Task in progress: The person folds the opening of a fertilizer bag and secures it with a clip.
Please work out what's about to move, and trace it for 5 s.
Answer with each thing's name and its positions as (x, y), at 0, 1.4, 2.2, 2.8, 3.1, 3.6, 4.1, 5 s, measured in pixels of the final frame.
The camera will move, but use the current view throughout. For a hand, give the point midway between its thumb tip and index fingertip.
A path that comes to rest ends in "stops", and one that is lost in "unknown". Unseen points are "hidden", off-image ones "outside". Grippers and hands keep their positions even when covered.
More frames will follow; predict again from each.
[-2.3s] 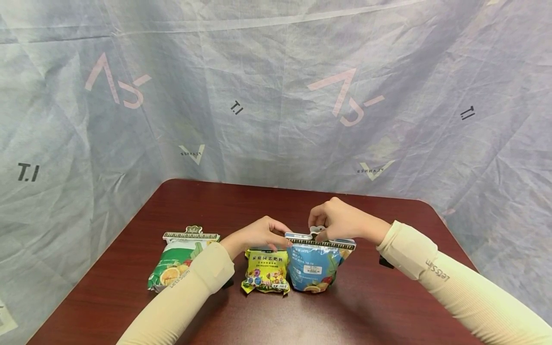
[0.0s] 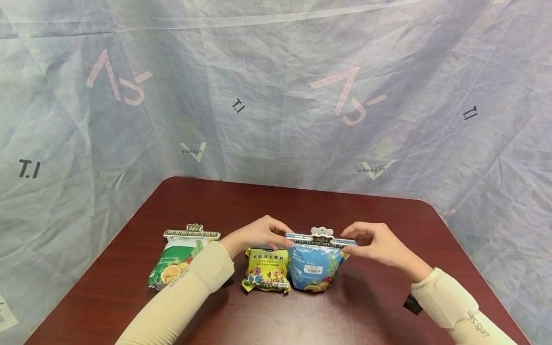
blue fertilizer bag: (315, 266) (316, 266) (320, 268) (330, 272) (334, 272) (341, 274) (345, 275) (351, 277)
piano-key pattern bag clip: (321, 241) (323, 240) (325, 240) (334, 240) (339, 241) (344, 240) (348, 239) (352, 238)
left hand: (295, 243) (297, 243) (301, 242) (309, 243) (314, 244) (321, 243) (324, 242) (331, 240)
right hand: (344, 245) (347, 248) (351, 246) (360, 247) (365, 247) (370, 245) (373, 245) (375, 243)

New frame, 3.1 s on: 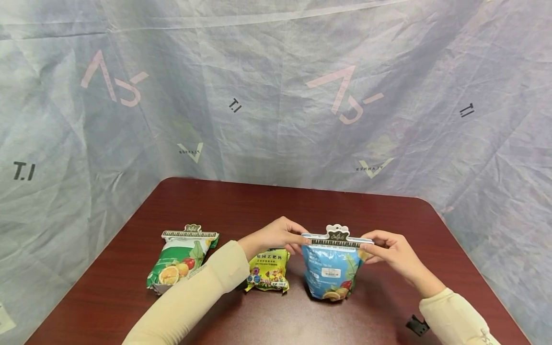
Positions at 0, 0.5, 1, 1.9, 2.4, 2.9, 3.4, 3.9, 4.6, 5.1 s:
blue fertilizer bag: (332, 271) (339, 273) (343, 274) (349, 275) (348, 272) stops
piano-key pattern bag clip: (336, 240) (342, 238) (345, 237) (350, 236) (347, 234) (345, 235) (344, 238) stops
left hand: (312, 243) (318, 242) (322, 241) (329, 239) (329, 236) (327, 236) stops
right hand: (362, 245) (368, 244) (371, 243) (373, 242) (370, 240) (366, 241) (364, 244) (362, 246) stops

